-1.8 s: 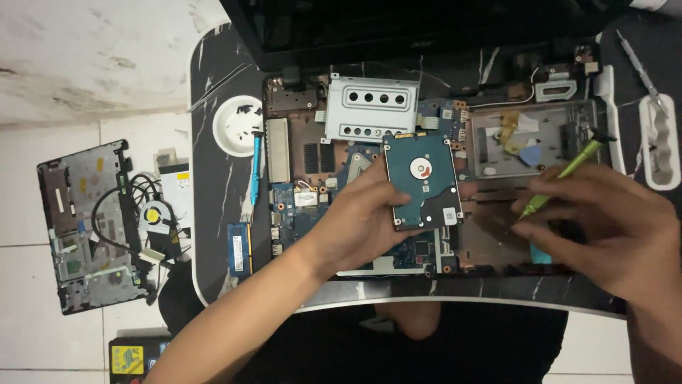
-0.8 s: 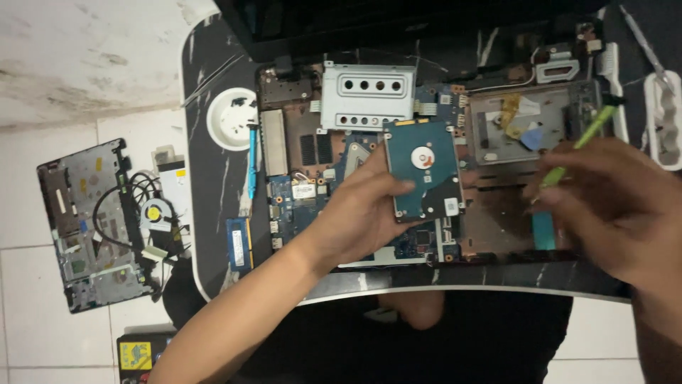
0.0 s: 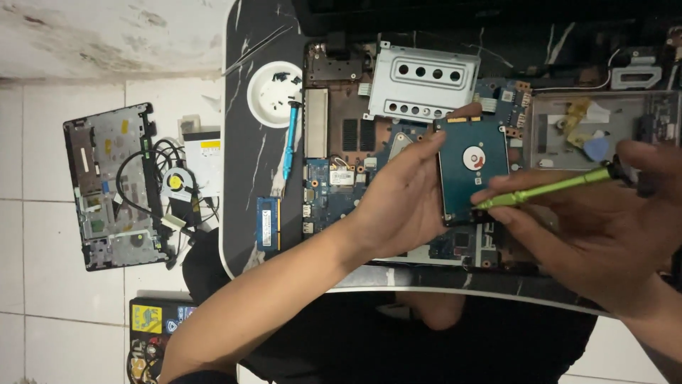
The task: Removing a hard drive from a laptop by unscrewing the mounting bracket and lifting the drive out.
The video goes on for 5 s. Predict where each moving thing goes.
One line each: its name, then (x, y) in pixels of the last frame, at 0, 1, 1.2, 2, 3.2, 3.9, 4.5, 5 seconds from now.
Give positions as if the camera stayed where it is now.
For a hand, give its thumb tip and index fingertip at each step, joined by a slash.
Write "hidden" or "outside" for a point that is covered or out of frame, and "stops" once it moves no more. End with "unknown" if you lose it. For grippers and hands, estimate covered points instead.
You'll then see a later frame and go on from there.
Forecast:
green precision screwdriver: (549, 188) (563, 201) (554, 201) (550, 212) (547, 214) (542, 215) (536, 214) (534, 215)
right hand: (502, 217)/(597, 142) (500, 217)/(510, 197) (492, 221)/(499, 197) (488, 225)/(540, 179) (479, 226)/(530, 188) (487, 227)/(506, 201) (484, 229)/(520, 188) (483, 231)/(517, 191)

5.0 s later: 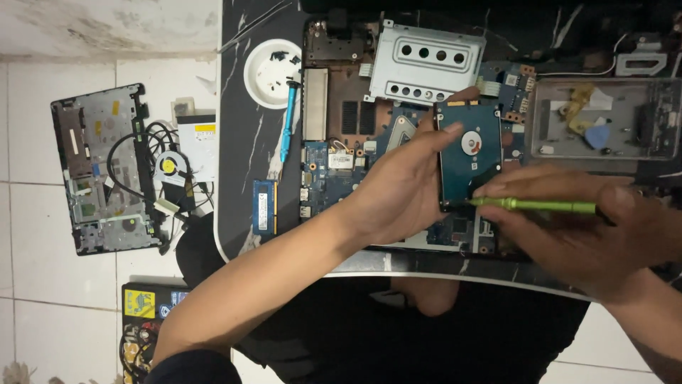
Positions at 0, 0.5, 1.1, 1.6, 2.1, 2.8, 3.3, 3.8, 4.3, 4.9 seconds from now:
teal laptop hard drive: (470, 155) (470, 158) (470, 156) (474, 156) (467, 146) (449, 143) (439, 147) stops
green precision screwdriver: (536, 205) (528, 208) (523, 204) (518, 199) (523, 206) (531, 181) (542, 171) (549, 163) (548, 166) (543, 169)
left hand: (456, 127)/(504, 124) (454, 129)/(500, 129) (464, 152)/(474, 89) (463, 147)/(483, 137) (449, 144)/(448, 133) (438, 156)/(432, 84) (429, 146)/(423, 95) (432, 142)/(433, 108) (429, 142)/(434, 109) (425, 141)/(432, 107)
right hand: (483, 220)/(520, 180) (491, 223)/(483, 188) (501, 213)/(554, 169) (485, 210)/(555, 170) (495, 224)/(500, 188) (507, 204)/(584, 146) (524, 194)/(591, 150) (524, 187)/(595, 135) (536, 193)/(584, 145) (536, 186)/(535, 148)

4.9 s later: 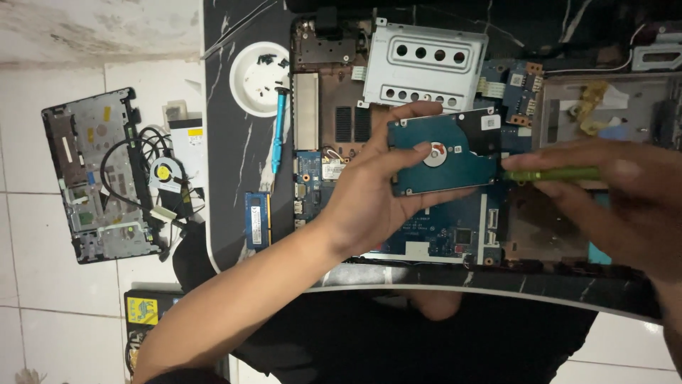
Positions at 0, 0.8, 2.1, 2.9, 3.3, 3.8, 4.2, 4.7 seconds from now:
green precision screwdriver: (557, 174) (560, 180) (559, 161) (569, 167) (571, 166) (568, 168) (562, 173) (563, 168)
right hand: (549, 191)/(548, 153) (553, 198)/(587, 160) (540, 186)/(582, 112) (544, 179)/(608, 136) (542, 189)/(604, 125) (533, 184)/(572, 141) (542, 190)/(567, 145) (540, 186)/(615, 144)

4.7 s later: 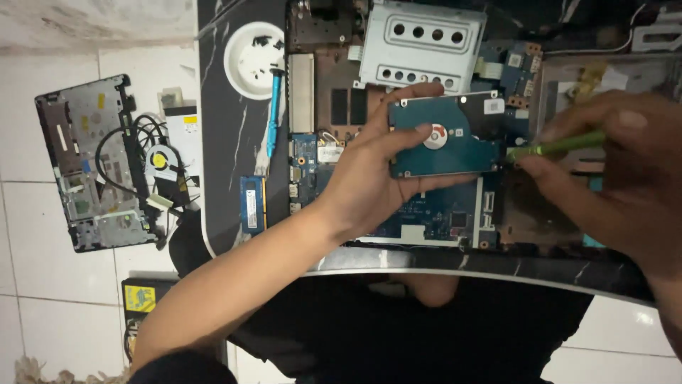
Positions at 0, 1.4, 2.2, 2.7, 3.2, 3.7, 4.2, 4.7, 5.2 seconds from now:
right hand: (536, 166)/(612, 116) (520, 170)/(570, 121) (529, 182)/(593, 131) (547, 172)/(601, 125) (541, 171)/(606, 134) (547, 177)/(579, 131) (544, 166)/(602, 127) (514, 174)/(545, 117) (523, 163)/(592, 97)

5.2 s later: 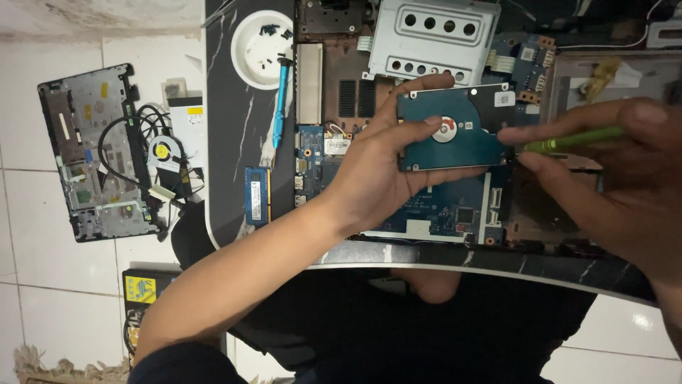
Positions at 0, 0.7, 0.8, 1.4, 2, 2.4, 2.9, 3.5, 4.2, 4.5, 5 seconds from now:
green precision screwdriver: (573, 139) (580, 136) (576, 140) (580, 138) (653, 134) (662, 189) (661, 185) (668, 183) (654, 172) (655, 174) (611, 137)
right hand: (533, 160)/(611, 92) (555, 163)/(596, 93) (543, 167)/(598, 113) (548, 161)/(578, 116) (651, 145)/(627, 124) (641, 200)/(665, 154) (589, 209)/(667, 141) (600, 202)/(663, 136) (587, 204)/(650, 116) (602, 204)/(636, 159) (565, 158)/(563, 127)

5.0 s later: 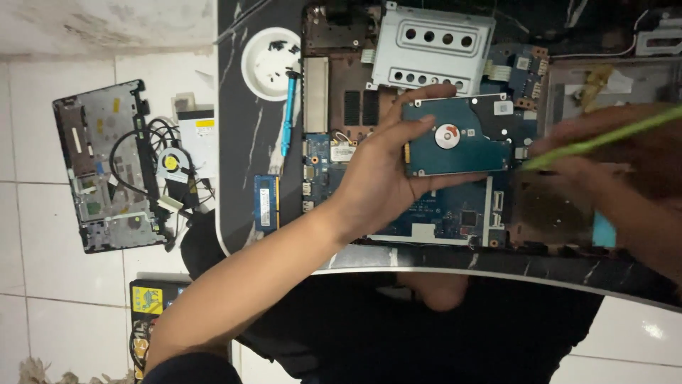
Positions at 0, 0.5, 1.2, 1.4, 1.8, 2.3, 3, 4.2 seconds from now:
green precision screwdriver: (605, 139) (511, 144) (491, 179) (484, 196) (472, 187) (471, 191) (464, 196) (460, 193)
right hand: (562, 160)/(559, 131) (467, 169)/(480, 133) (472, 212)/(472, 163) (470, 221)/(460, 175) (484, 193)/(454, 177) (483, 211)/(452, 179) (480, 218)/(451, 172) (477, 204)/(444, 183)

